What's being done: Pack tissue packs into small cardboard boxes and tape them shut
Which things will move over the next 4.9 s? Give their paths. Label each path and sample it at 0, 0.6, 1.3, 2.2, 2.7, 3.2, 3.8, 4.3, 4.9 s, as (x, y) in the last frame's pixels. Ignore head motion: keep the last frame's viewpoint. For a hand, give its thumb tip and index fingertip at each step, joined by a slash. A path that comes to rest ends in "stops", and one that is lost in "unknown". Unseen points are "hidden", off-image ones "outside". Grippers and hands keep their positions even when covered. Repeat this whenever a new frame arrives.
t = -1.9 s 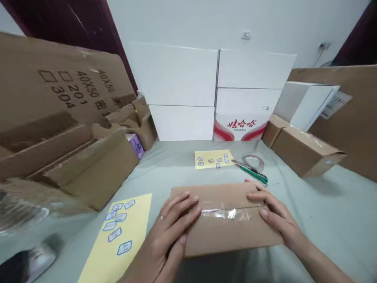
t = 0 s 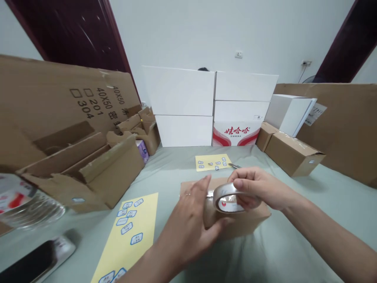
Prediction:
small taped cardboard box: (227, 211) (215, 210) stops
roll of clear tape: (230, 199) (226, 204) (218, 205) (219, 202) (220, 206) (223, 210) (223, 201) (227, 208) (223, 206)
left hand: (220, 211)/(215, 179) (214, 210)/(219, 201) (214, 205)/(211, 217) (205, 215)/(210, 221) (211, 215)/(214, 222) (216, 217)/(217, 224) (208, 212)/(210, 223) (221, 210)/(215, 223) (213, 212)/(216, 217)
right hand: (230, 181)/(235, 193) (243, 202)/(237, 204) (231, 202)/(225, 204) (238, 195)/(228, 198) (228, 212)/(221, 195) (234, 199)/(222, 189) (235, 194)/(226, 193) (223, 212)/(221, 204) (231, 199)/(229, 202)

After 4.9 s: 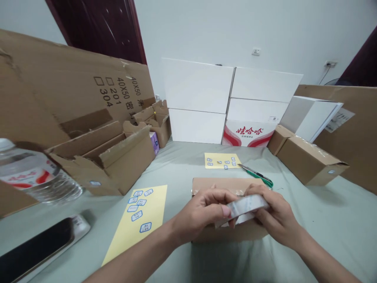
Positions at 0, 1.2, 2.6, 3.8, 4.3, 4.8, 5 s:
roll of clear tape: (244, 209) (237, 212) (239, 213) (242, 215) (246, 189) (256, 186) (261, 192)
left hand: (233, 214)/(234, 219) (234, 199)/(238, 224) (228, 191)/(235, 200) (226, 196)/(228, 205) (223, 169)/(219, 175) (219, 190)/(216, 194) (216, 191)/(214, 197)
right hand: (250, 202)/(247, 205) (250, 203)/(243, 206) (249, 194)/(245, 199) (244, 194)/(236, 186) (266, 183)/(248, 163) (272, 188)/(269, 199) (278, 191)/(275, 204)

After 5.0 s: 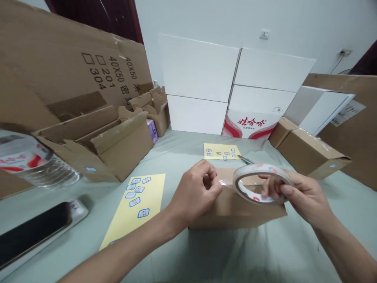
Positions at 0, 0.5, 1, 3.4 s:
small taped cardboard box: (234, 201) (236, 199) (235, 200) (233, 193)
roll of clear tape: (262, 184) (265, 183) (255, 181) (269, 180)
green utility knife: (246, 160) (246, 160) (246, 160) (269, 150)
left hand: (215, 180)/(213, 186) (213, 179)/(215, 184) (212, 177)/(212, 183) (253, 182)/(251, 179)
right hand: (281, 183)/(275, 196) (274, 178)/(280, 190) (254, 172)/(277, 185) (272, 155)/(265, 147)

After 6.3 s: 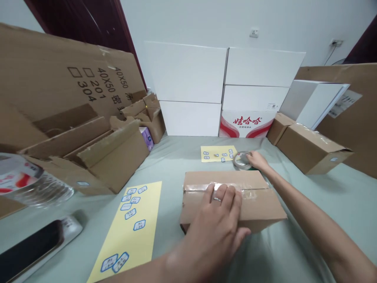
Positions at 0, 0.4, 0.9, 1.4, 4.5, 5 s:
small taped cardboard box: (233, 200) (231, 199) (228, 206) (234, 209) (241, 228) (241, 228)
large yellow label sheet: (131, 228) (131, 228) (131, 228) (131, 228) (131, 228) (128, 240)
left hand: (249, 231)/(241, 194) (249, 228)/(245, 193) (202, 241)/(194, 175) (203, 256)/(180, 176) outside/(146, 244) outside/(148, 253)
right hand: (243, 155)/(245, 153) (249, 150)/(246, 149) (257, 228)/(236, 198) (264, 225)/(271, 181) unknown

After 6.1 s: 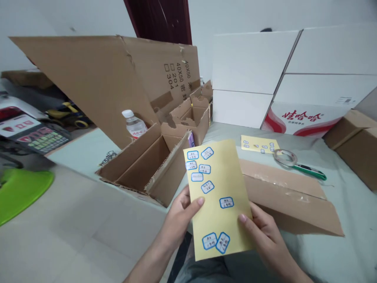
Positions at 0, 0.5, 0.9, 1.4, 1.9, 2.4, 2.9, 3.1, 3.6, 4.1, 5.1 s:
small taped cardboard box: (286, 198) (286, 198) (286, 198) (286, 198) (264, 198) (249, 198) (256, 183) (266, 186) (266, 186) (266, 186) (277, 186)
large yellow label sheet: (219, 198) (241, 221) (247, 220) (206, 180) stops
blue-bordered label sticker: (207, 187) (242, 213) (239, 223) (348, 219) (330, 246) (311, 276) (326, 221) (302, 232) (286, 228) (316, 245) (330, 218)
left hand: (206, 197)/(202, 182) (237, 217)/(241, 208) (228, 219)/(230, 213) (203, 173)/(195, 162) unknown
right hand: (238, 215)/(225, 205) (253, 222)/(249, 205) (258, 234)/(253, 238) (353, 222)/(357, 224) (328, 245)/(325, 249) (328, 271)/(326, 276) (337, 224)/(333, 228) (321, 236)/(318, 238) (307, 243)/(307, 239) (318, 248)/(319, 256) (324, 226)/(324, 232)

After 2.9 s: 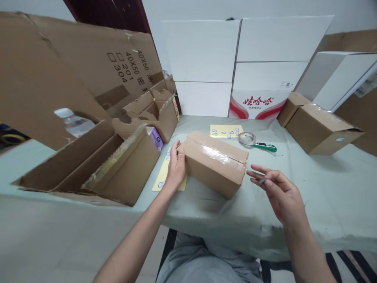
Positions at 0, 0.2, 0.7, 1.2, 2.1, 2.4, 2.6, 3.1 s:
small taped cardboard box: (213, 164) (211, 162) (211, 162) (211, 162) (221, 160) (226, 161) stops
blue-bordered label sticker: (263, 180) (245, 194) (232, 192) (251, 199) (264, 178) (255, 181) (244, 184) (226, 190)
left hand: (182, 150)/(178, 141) (198, 168)/(196, 158) (228, 195)/(229, 200) (213, 192)/(215, 184) (212, 193)/(214, 176) (221, 197)/(217, 177) (215, 192)/(218, 177) (218, 187)/(217, 176)
right hand: (264, 179)/(264, 184) (253, 191)/(251, 193) (241, 199)/(240, 195) (249, 200)/(248, 205) (260, 184)/(260, 189) (233, 204)/(231, 209) (229, 195)/(227, 198) (236, 190)/(238, 196)

